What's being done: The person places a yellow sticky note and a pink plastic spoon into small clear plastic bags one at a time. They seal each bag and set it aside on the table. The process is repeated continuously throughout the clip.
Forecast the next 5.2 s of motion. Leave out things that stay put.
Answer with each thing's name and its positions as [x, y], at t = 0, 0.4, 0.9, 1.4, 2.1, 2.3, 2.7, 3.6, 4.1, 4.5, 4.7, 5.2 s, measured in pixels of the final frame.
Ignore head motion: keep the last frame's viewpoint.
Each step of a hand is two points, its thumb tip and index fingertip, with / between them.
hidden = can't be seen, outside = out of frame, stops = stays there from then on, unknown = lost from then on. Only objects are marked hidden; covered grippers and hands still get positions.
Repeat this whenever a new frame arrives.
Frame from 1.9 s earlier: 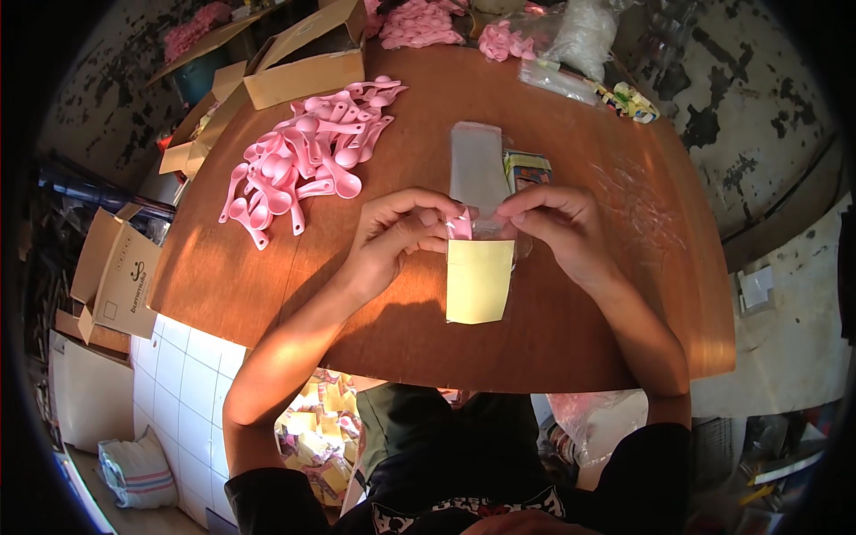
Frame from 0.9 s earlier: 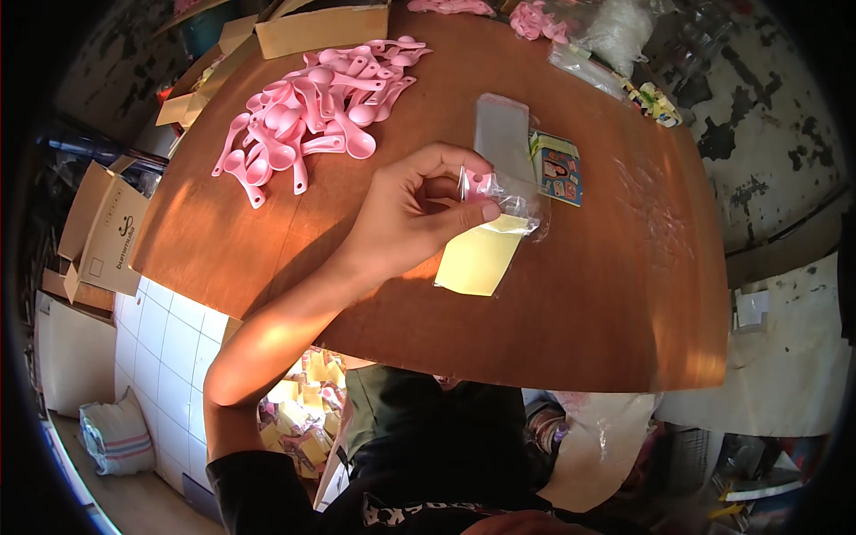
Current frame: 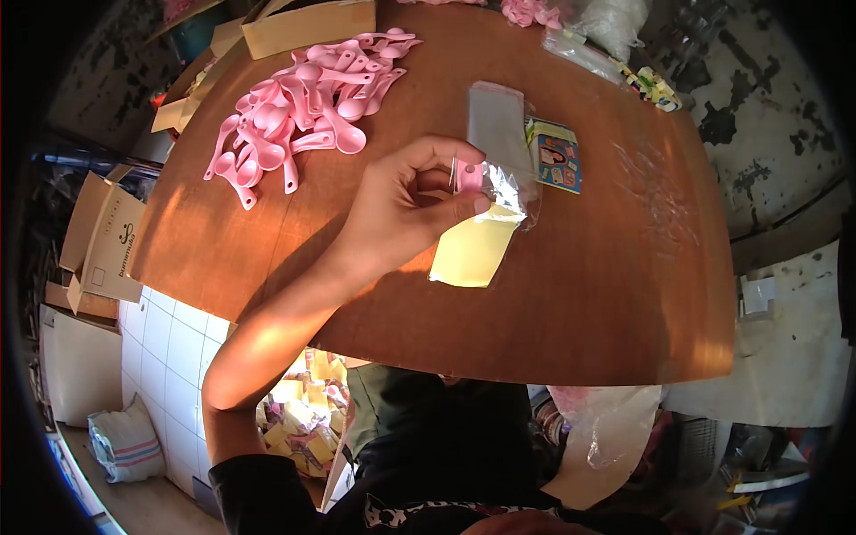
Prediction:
clear bag packed with yellow card and pink spoon: [479, 233] [479, 235] [481, 237] [490, 242] [426, 326] hidden hidden hidden hidden hidden hidden hidden
small clear plastic bag: [496, 126] [496, 126] [496, 126] [496, 126] [496, 126] [496, 126] [496, 126] [497, 138] [489, 142] [497, 180] [489, 193] [476, 228]
yellow card with printed front: [556, 156] [556, 156] [556, 156] [556, 156] [556, 156] [556, 156] [556, 156] [557, 156] [569, 148] [551, 129] [534, 163] [469, 234]
left hand: [480, 203]/[480, 162] [483, 205]/[482, 165] [486, 204]/[487, 164] [486, 213]/[489, 168] [409, 334]/[423, 253] [318, 438]/[331, 406] [357, 443]/[367, 415] [462, 160]/[465, 146] [457, 144]/[465, 135] [479, 175]/[487, 165] [489, 179]/[496, 167] [494, 188]/[503, 171]
right hand: [519, 423]/[512, 410] [518, 431]/[510, 418] [541, 486]/[526, 477] [585, 281]/[572, 242] [533, 231]/[520, 216] [540, 261]/[530, 245] [517, 198]/[514, 190] [558, 167]/[559, 152] [601, 177]/[603, 159] [612, 143]/[609, 127] [582, 155]/[579, 138] [512, 210]/[506, 198]

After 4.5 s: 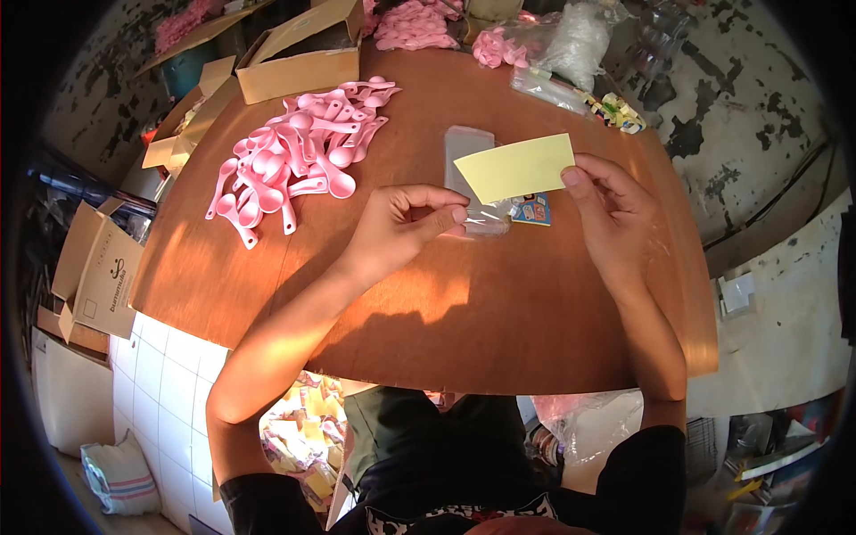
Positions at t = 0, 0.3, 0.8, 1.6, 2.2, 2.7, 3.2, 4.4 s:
small clear plastic bag: [473, 217] [466, 229] [456, 260] [498, 225] [483, 240] [475, 248] stops
yellow card with printed front: [516, 169] [504, 199] [451, 265] [483, 241] [471, 252] [464, 261] [466, 261] [470, 256]
pink plastic spoon: [333, 175] [333, 175] [333, 175] [342, 171] [373, 216] [566, 194] [542, 180] [496, 211]
left hand: [457, 213]/[464, 204] [466, 216]/[472, 205] [470, 223]/[477, 208] [490, 243]/[495, 207] [478, 252]/[488, 215] [484, 259]/[491, 231] [481, 250]/[486, 237] [485, 248]/[487, 213]
right hand: [569, 175]/[566, 161] [544, 188]/[541, 173] [487, 241]/[481, 231] [360, 193]/[355, 177] [425, 256]/[412, 231] [561, 193]/[573, 142] [553, 172]/[584, 131] [529, 181]/[529, 145]

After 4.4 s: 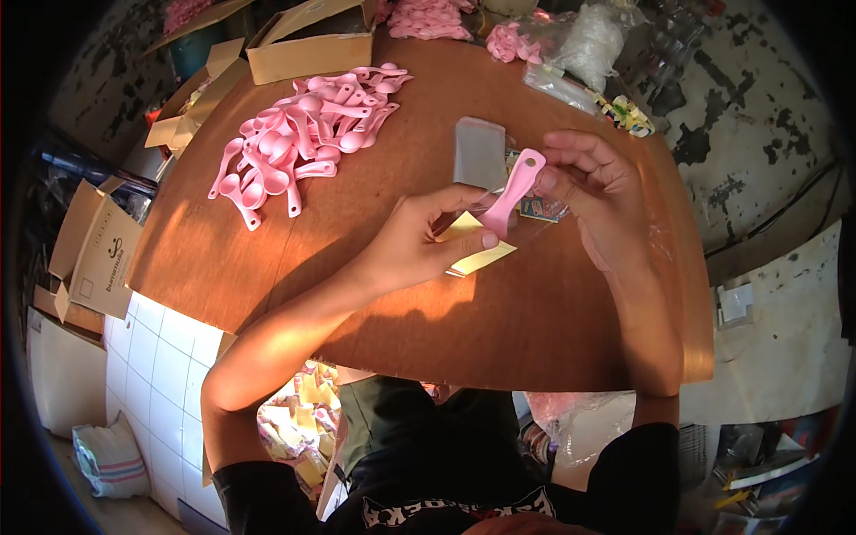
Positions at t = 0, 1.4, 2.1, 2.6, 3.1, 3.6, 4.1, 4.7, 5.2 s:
small clear plastic bag: [484, 241] [488, 279] [531, 313] [523, 281] [518, 302] [515, 303] [502, 285] [502, 252] [491, 266]
yellow card with printed front: [476, 247] [475, 297] [511, 332] [509, 307] [510, 315] [506, 315] [497, 299] [499, 263] [490, 271]
pink plastic spoon: [508, 203] [549, 263] [597, 273] [630, 280] [588, 297] [575, 299] [560, 290] [541, 253] [517, 249]
left hand: [492, 241]/[495, 206] [498, 234]/[513, 230] [507, 299]/[529, 289] [502, 252]/[519, 237] [530, 476]/[552, 414] unknown
right hand: [541, 175]/[542, 140] [524, 229]/[520, 211] [563, 259]/[561, 262] [633, 193]/[637, 180] [556, 277]/[556, 266] [552, 280]/[551, 272] [561, 254]/[562, 243] [551, 206]/[543, 191] [529, 235]/[519, 228]

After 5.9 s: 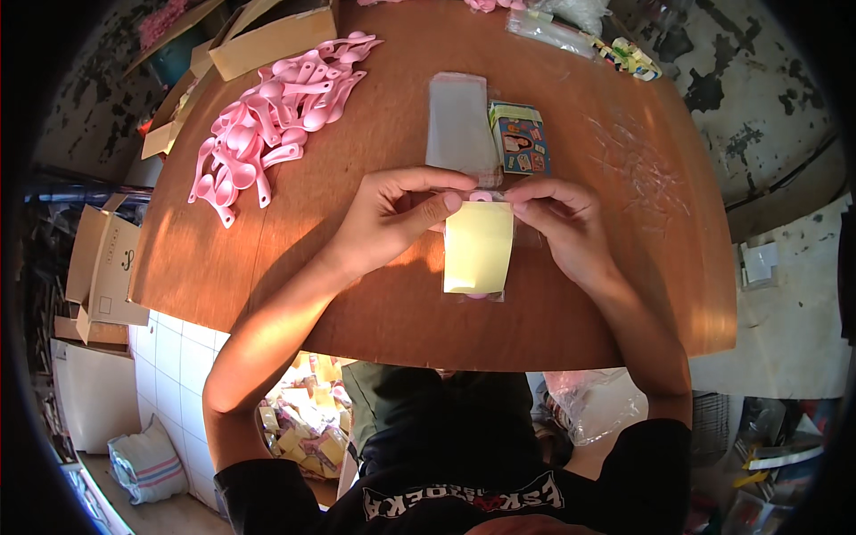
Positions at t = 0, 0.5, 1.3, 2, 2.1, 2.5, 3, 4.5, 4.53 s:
small clear plastic bag: [479, 245] [481, 249] [454, 247] hidden hidden hidden hidden hidden hidden
yellow card with printed front: [477, 247] [480, 249] [452, 250] hidden hidden hidden hidden hidden hidden
small clear plastic bag: [460, 124] [460, 124] [460, 124] [460, 124] [460, 124] [460, 124] [459, 125] [446, 216] [446, 218]
yellow card with printed front: [520, 139] [520, 139] [520, 139] [520, 139] [520, 139] [520, 139] [520, 139] [504, 149] [497, 156]
left hand: [455, 198]/[474, 184] [445, 206]/[467, 204] [431, 262]/[427, 213] [335, 393]/[329, 370] [350, 401]/[351, 382] [428, 210]/[451, 177] [418, 191]/[451, 150] [447, 199]/[450, 204] [451, 201]/[453, 207]
right hand: [520, 202]/[511, 194] [524, 212]/[510, 207] [500, 226]/[508, 179] [480, 214]/[474, 186] [463, 211]/[460, 177] [465, 210]/[475, 159] [482, 206]/[484, 154] [551, 151]/[544, 136] [543, 154]/[537, 141]

